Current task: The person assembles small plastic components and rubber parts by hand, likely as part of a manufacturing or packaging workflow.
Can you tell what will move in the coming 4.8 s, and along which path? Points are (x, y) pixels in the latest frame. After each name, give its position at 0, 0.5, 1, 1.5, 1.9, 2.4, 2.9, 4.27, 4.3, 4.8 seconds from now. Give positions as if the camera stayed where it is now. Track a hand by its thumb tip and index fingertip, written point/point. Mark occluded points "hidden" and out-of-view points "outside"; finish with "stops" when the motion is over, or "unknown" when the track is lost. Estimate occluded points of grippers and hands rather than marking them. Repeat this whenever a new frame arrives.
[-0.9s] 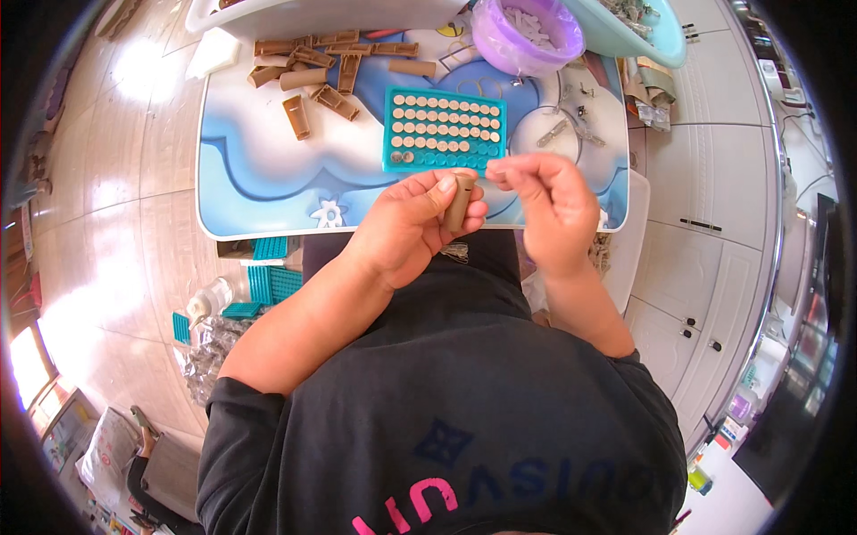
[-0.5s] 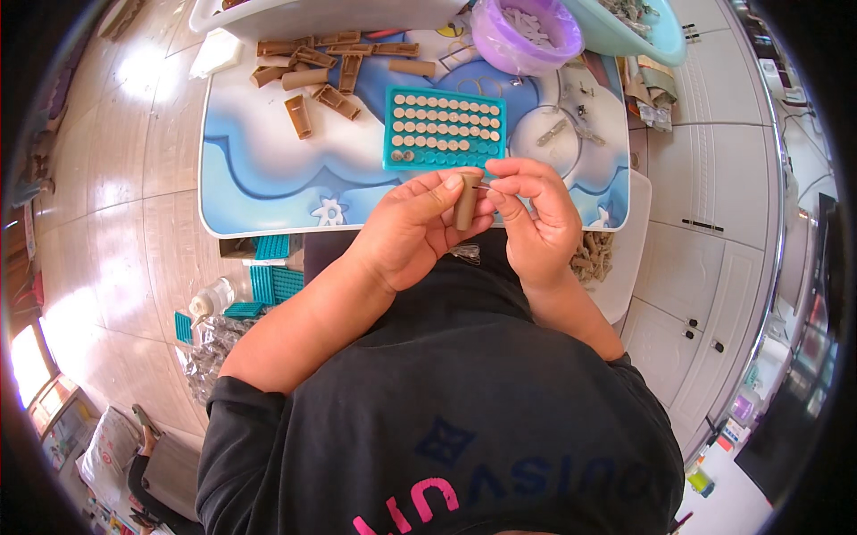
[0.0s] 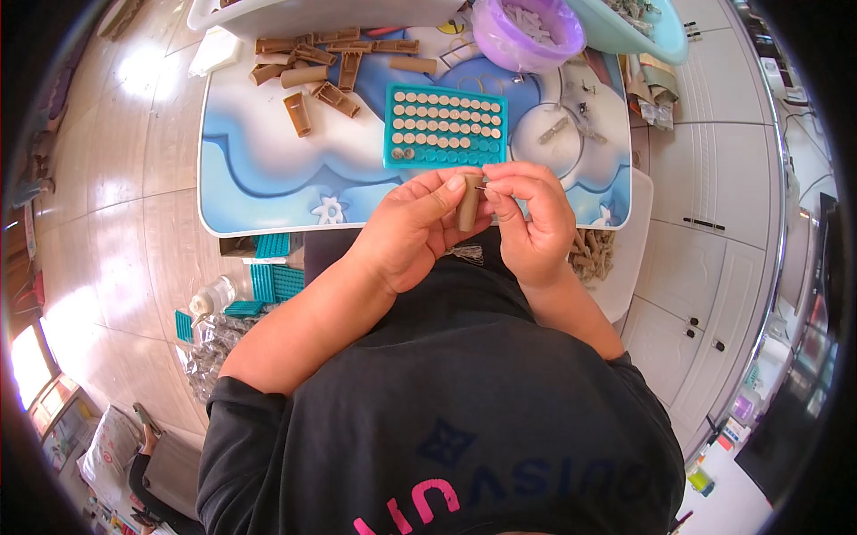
brown plastic clip body: (469, 202) (477, 209) (475, 192) (508, 177) (643, 237) hidden hidden hidden hidden hidden
flat metal clip lever: hidden hidden hidden hidden hidden hidden hidden (502, 250) (500, 252) (485, 237)
left hand: (458, 173)/(482, 178) (468, 181)/(485, 188) (450, 167)/(466, 174) (445, 159)/(450, 153) (292, 79)/(289, 55) (336, 82)/(328, 69) (314, 150)/(318, 139) (476, 214)/(483, 189) stops
right hand: (491, 188)/(498, 184) (491, 189)/(500, 184) (477, 214)/(493, 186) (528, 189)/(535, 172) (645, 239)/(648, 238) (633, 223)/(641, 217) (550, 92)/(554, 83) (496, 222)/(507, 203) (497, 219)/(507, 202) (501, 212)/(502, 206)

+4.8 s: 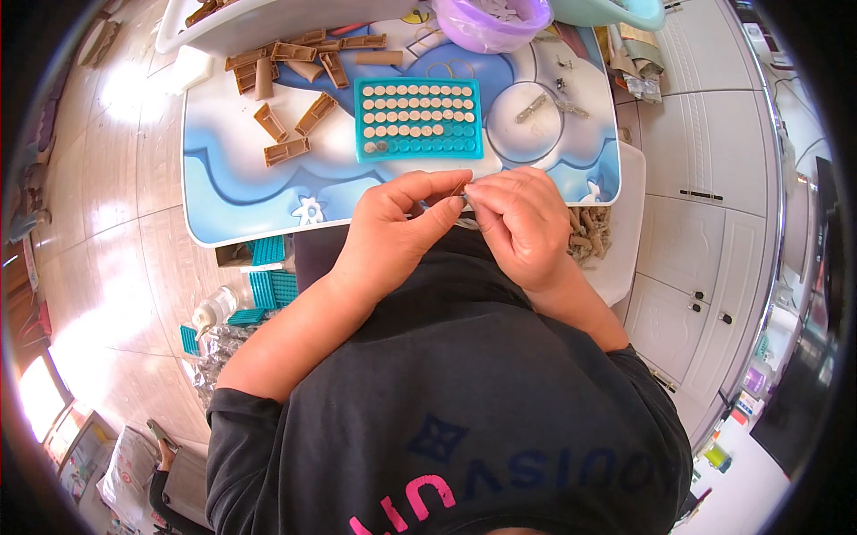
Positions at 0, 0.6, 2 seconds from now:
brown plastic shell: (287, 151) (287, 151) (454, 200)
flat metal clip lever: (466, 223) (447, 208) (432, 252)
small metal spring: (463, 194) (484, 170) (465, 184)
left hand: (458, 203)/(465, 178) (406, 173)/(401, 135) (444, 179)/(462, 163)
right hand: (480, 196)/(479, 190) (495, 182)/(502, 173) (471, 184)/(478, 174)

